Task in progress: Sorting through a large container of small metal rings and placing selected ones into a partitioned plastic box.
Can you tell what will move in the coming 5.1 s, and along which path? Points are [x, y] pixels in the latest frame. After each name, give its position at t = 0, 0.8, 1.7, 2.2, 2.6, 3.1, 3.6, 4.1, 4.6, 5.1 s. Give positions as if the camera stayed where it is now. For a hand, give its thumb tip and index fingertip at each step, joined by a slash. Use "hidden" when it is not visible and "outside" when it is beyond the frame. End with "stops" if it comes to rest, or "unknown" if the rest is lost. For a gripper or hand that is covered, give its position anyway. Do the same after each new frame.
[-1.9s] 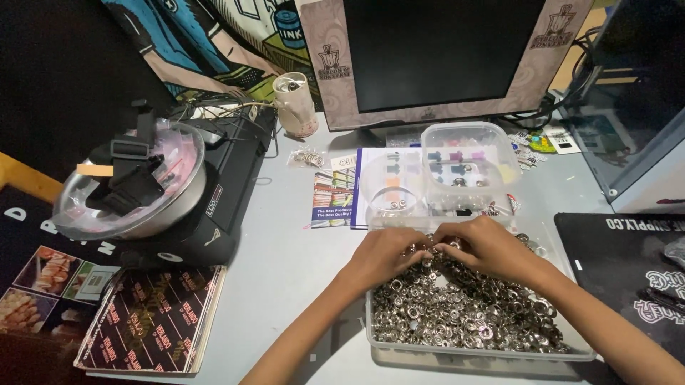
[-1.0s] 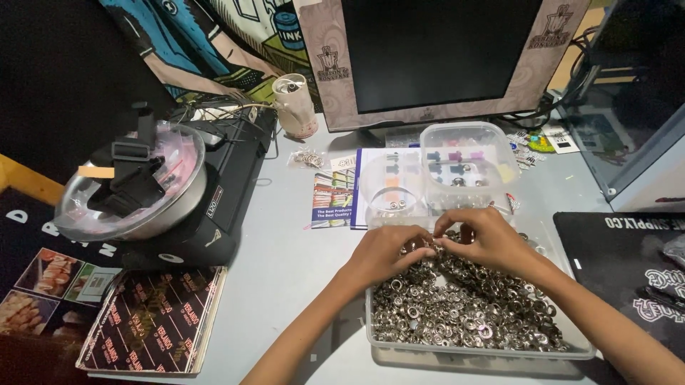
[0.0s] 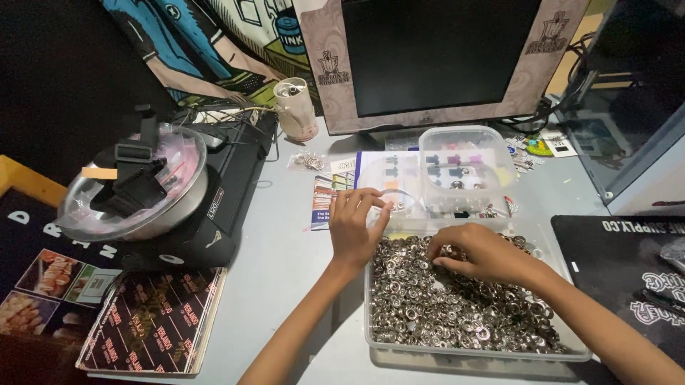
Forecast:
left hand: [390, 205]/[382, 208] [421, 262]/[421, 253] [412, 270]/[417, 266] [417, 269]/[421, 263] [417, 269]/[421, 262] [418, 270]/[420, 263] [418, 270]/[418, 265] [421, 268]/[424, 262] [425, 251]/[426, 243] [426, 242]/[425, 234]
right hand: [437, 264]/[426, 255] [469, 286]/[457, 275] [452, 289]/[441, 283] [453, 275]/[436, 272] [448, 290]/[432, 286] [450, 292]/[435, 287] [448, 293]/[438, 287] [441, 279]/[436, 268] [431, 253]/[426, 247] [435, 243]/[427, 239]

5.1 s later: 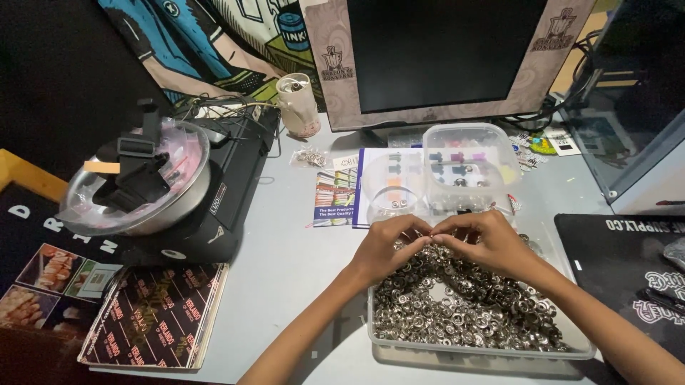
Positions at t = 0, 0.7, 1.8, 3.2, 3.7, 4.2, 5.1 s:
small metal ring: hidden hidden hidden [432, 240] [486, 177] hidden hidden
left hand: [430, 239]/[429, 231] [426, 238]/[427, 233] [425, 257]/[432, 253] [426, 253]/[423, 245] [418, 279]/[422, 258] [412, 263]/[425, 259] [416, 273]/[427, 257]
right hand: [439, 240]/[431, 236] [440, 238]/[432, 236] [452, 309]/[452, 301] [439, 239]/[433, 239] [493, 176]/[490, 171] [471, 203]/[466, 200] [452, 257]/[451, 255]

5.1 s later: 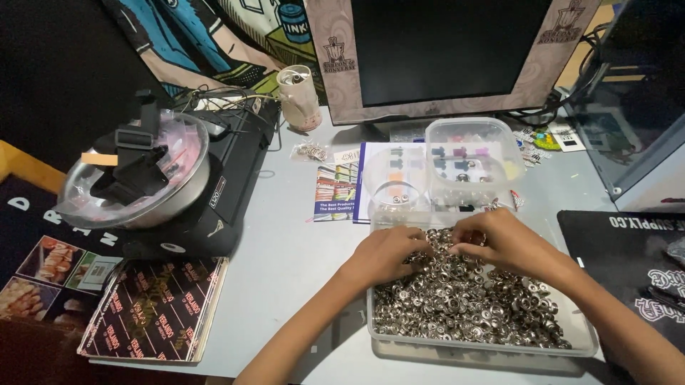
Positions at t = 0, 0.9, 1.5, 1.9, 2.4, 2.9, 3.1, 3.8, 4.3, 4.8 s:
small metal ring: hidden hidden hidden [436, 243] [437, 232] [391, 192] [393, 195] hidden hidden hidden
left hand: [417, 269]/[429, 253] [418, 262]/[427, 249] [421, 262]/[427, 253] [434, 250]/[431, 244] [430, 236]/[430, 232] [388, 196]/[384, 196] [391, 198]/[386, 198] [427, 252]/[425, 249] [413, 250]/[423, 243] [412, 248]/[422, 241]
right hand: [455, 254]/[453, 252] [444, 261]/[436, 257] [448, 265]/[440, 253] [444, 247]/[443, 244] [445, 235]/[442, 231] [445, 242]/[439, 238] [447, 242]/[441, 238] [449, 320]/[433, 321] [470, 265]/[459, 269] [448, 316]/[422, 325]

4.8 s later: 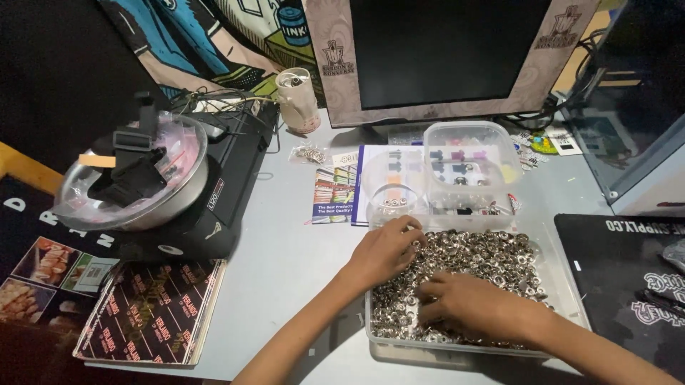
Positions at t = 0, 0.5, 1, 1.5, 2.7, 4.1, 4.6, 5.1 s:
small metal ring: hidden hidden hidden hidden [438, 239] [414, 218] [388, 184] hidden
left hand: [411, 250]/[421, 243] [414, 267]/[421, 250] [415, 263]/[415, 257] [408, 260]/[418, 255] [431, 250]/[430, 240] [408, 221]/[409, 219] [379, 194]/[388, 187] [430, 239]/[429, 238]
right hand: [447, 318]/[421, 327] [498, 263]/[490, 259] [450, 292]/[435, 290] [460, 291]/[448, 287] [449, 244]/[446, 233] [445, 248]/[440, 242] [444, 252]/[439, 246] [445, 299]/[432, 292]

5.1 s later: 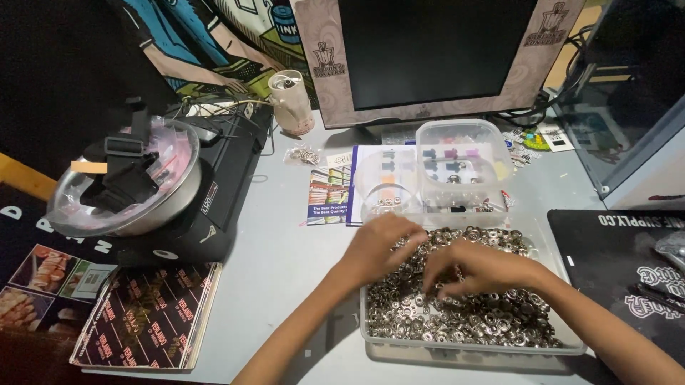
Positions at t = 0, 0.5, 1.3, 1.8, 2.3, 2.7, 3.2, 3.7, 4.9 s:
small metal ring: hidden hidden hidden hidden hidden [428, 258] [429, 252] [423, 241] [388, 185]
left hand: [421, 238]/[420, 238] [407, 270]/[415, 255] [416, 269]/[414, 255] [416, 269]/[419, 248] [417, 270]/[418, 258] [421, 263]/[423, 259] [423, 257]/[426, 251] [423, 246]/[422, 242] [421, 259]/[420, 252]
right hand: [437, 299]/[424, 291] [450, 268]/[449, 265] [445, 303]/[440, 303] [451, 305]/[443, 306] [441, 300]/[440, 293] [435, 263]/[429, 258] [435, 253]/[428, 246] [438, 247]/[423, 238] [400, 191]/[392, 188]

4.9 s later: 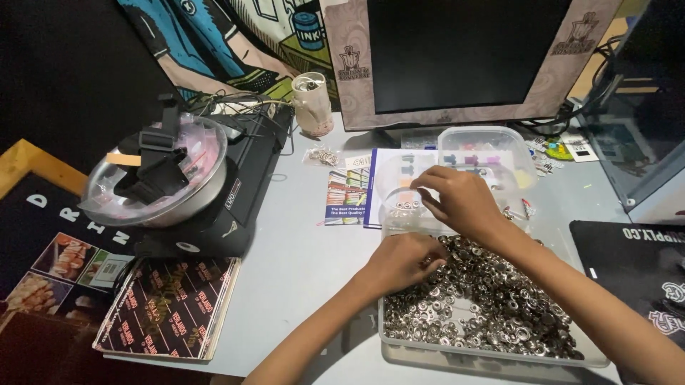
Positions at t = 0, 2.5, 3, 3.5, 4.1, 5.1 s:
small metal ring: hidden [434, 245] [444, 209] [455, 198] [439, 195] hidden
right hand: [425, 195]/[417, 192] [440, 254]/[429, 244] [446, 215]/[445, 213] [463, 204]/[465, 196] [451, 210]/[465, 205] [498, 258]/[493, 256]

